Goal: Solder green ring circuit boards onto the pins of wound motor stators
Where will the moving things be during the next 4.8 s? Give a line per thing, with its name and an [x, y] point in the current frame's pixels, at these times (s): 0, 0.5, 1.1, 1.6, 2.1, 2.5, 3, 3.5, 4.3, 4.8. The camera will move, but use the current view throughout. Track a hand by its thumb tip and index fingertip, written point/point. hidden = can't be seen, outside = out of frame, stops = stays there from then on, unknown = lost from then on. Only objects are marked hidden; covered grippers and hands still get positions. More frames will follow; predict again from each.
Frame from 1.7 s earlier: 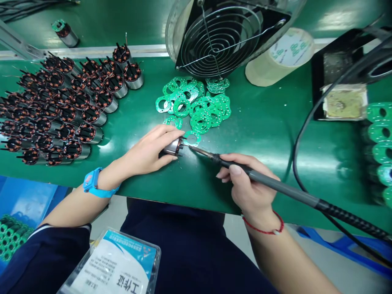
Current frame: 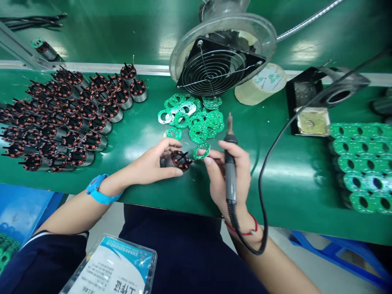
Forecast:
soldering iron: [230, 170] [224, 164] [199, 166] [220, 162] [194, 158] [204, 170] [216, 165] [211, 166] [200, 157] [194, 160]
copper-wound motor stator: [177, 161] [175, 157] [178, 159] [186, 164] [184, 156] [188, 161] [185, 161] [183, 162] [171, 156] [175, 156]
green ring circuit board: [202, 151] [187, 151] [196, 158] [204, 164] [186, 154] [189, 158] [187, 160] [185, 162] [180, 153] [177, 153]
left hand: [181, 172]/[183, 148] [177, 169]/[181, 151] [174, 157]/[172, 155] [173, 166]/[173, 172] [179, 159]/[184, 150] [197, 169]/[194, 152] [187, 166]/[198, 156] [181, 167]/[195, 159] [164, 163]/[170, 150] [174, 148]/[172, 151]
right hand: [205, 159]/[216, 145] [198, 154]/[212, 141] [179, 170]/[188, 149] [193, 164]/[204, 143] [179, 156]/[181, 142] [194, 169]/[192, 147] [195, 164]/[211, 144] [194, 165]/[203, 147] [181, 160]/[183, 144] [178, 163]/[177, 144]

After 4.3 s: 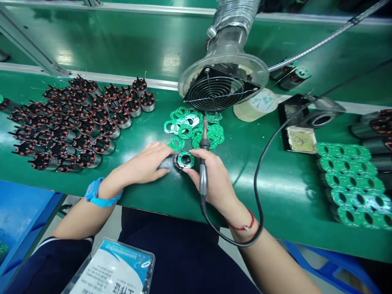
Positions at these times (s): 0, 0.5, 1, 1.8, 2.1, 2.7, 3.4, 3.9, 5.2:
soldering iron: [203, 166] [199, 168] [232, 185] [197, 167] [208, 163] [197, 169] [230, 186] [228, 183] [199, 176]
copper-wound motor stator: [176, 163] [181, 163] [181, 162] [182, 161] [186, 156] [181, 161] stops
left hand: [169, 169]/[175, 158] [180, 156]/[178, 158] [173, 154]/[171, 158] [174, 155]/[173, 155] [172, 155]/[173, 157] [177, 154]/[176, 155] [170, 156]/[171, 158] [170, 156]/[170, 158] [178, 156]/[176, 158]
right hand: [185, 167]/[188, 152] [183, 170]/[184, 152] [211, 179]/[209, 166] [184, 168]/[182, 147] [188, 165]/[195, 144] [184, 168]/[180, 150] [215, 184]/[205, 171] [209, 177]/[207, 163] [187, 167]/[181, 155]

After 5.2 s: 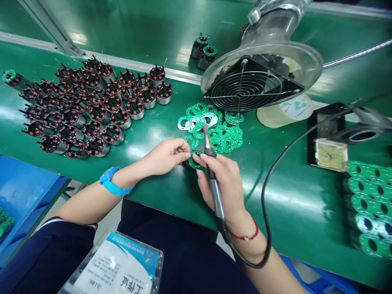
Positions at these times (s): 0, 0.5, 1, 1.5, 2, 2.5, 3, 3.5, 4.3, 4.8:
soldering iron: [213, 180] [218, 176] [222, 173] [226, 170] [225, 174] [224, 170] [226, 172] [295, 148] [348, 168] [205, 165]
copper-wound motor stator: [194, 162] [192, 162] [195, 162] [197, 160] [200, 160] [204, 160] [207, 162] [203, 98] [137, 50] [137, 50]
green ring circuit board: [197, 160] [196, 160] [198, 159] [199, 158] [202, 158] [209, 161] [217, 163] [211, 92] [134, 43] [134, 43]
copper-wound motor stator: [164, 93] [164, 93] [164, 93] [164, 93] [164, 93] [164, 93] [164, 93] [164, 93] [161, 92] [169, 155]
left hand: [190, 155]/[188, 157] [185, 153]/[184, 156] [184, 153]/[182, 156] [189, 160]/[192, 150] [197, 168]/[204, 151] [197, 167]/[202, 143] [196, 165]/[202, 141] [189, 118]/[190, 98] [166, 101]/[161, 93] [165, 165]/[164, 145]

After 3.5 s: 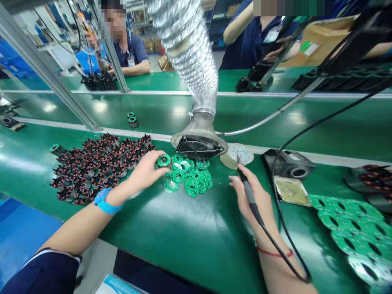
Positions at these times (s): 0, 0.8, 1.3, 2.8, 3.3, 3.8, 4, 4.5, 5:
soldering iron: [248, 189] [270, 204] [183, 206] [181, 205] [201, 223] [213, 227] [213, 225] [211, 227] [204, 226]
copper-wound motor stator: [161, 163] [129, 142] stops
green ring circuit board: [164, 160] [128, 141] stops
copper-wound motor stator: [149, 149] [150, 151] [157, 198] [161, 199] [161, 196] stops
left hand: [167, 168]/[167, 155] [154, 156]/[150, 151] [153, 208]/[152, 189] [160, 209]/[164, 188] [163, 205]/[164, 189] [162, 200]/[163, 185] [162, 200]/[165, 186] stops
right hand: [232, 178]/[236, 168] [250, 186]/[256, 172] [173, 204]/[169, 198] [178, 203]/[173, 191] [190, 211]/[186, 201] [192, 216]/[192, 209] [192, 215]/[192, 208] [191, 217]/[191, 209] [191, 217]/[191, 206]

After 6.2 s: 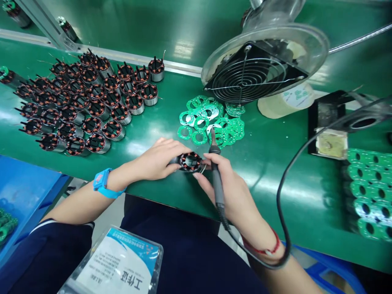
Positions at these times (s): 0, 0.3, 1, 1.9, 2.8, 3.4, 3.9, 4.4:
soldering iron: [217, 178] [231, 171] [217, 173] [231, 176] [216, 160] [254, 173] [258, 184] [260, 185]
copper-wound motor stator: [189, 163] [193, 167] [194, 163] [200, 166] [199, 154] stops
green ring circuit board: [205, 167] [216, 170] [201, 162] [202, 165] [202, 152] stops
left hand: [181, 164]/[192, 157] [182, 165]/[192, 162] [193, 169]/[202, 154] [198, 169]/[208, 157] [195, 148]/[192, 148] [190, 145]/[188, 148] [186, 146]/[188, 149] [186, 146]/[188, 149]
right hand: [195, 174]/[204, 155] [204, 173]/[212, 150] [201, 169]/[203, 151] [211, 168]/[219, 156] [195, 161]/[203, 142] [227, 167]/[226, 152] [241, 180]/[226, 164] [235, 177]/[233, 162]

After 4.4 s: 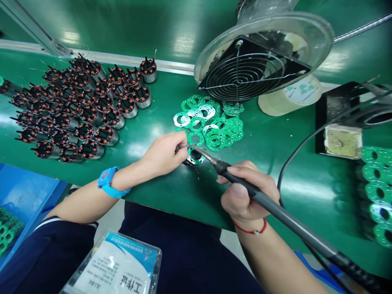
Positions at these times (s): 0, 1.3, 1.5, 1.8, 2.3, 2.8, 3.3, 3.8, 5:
soldering iron: [254, 194] [209, 174] [217, 174] [219, 177] [260, 189] [243, 176] [220, 160] [208, 171] [262, 192]
green ring circuit board: [195, 155] [194, 160] [196, 157] [195, 157] [195, 156] [195, 156] [203, 151] [195, 157] [197, 153]
left hand: [180, 150]/[180, 153] [193, 154]/[188, 155] [190, 153]/[187, 154] [184, 149]/[184, 154] [183, 147]/[184, 155] [184, 148]/[184, 155] [187, 158]/[187, 157] [188, 152]/[187, 155] [187, 144]/[185, 151]
right hand: [229, 184]/[226, 168] [193, 168]/[192, 151] [197, 165]/[196, 148] [200, 165]/[199, 151] [236, 181]/[225, 166] [220, 168]/[225, 146] [197, 163]/[210, 137] [191, 168]/[193, 148] [230, 178]/[228, 165]

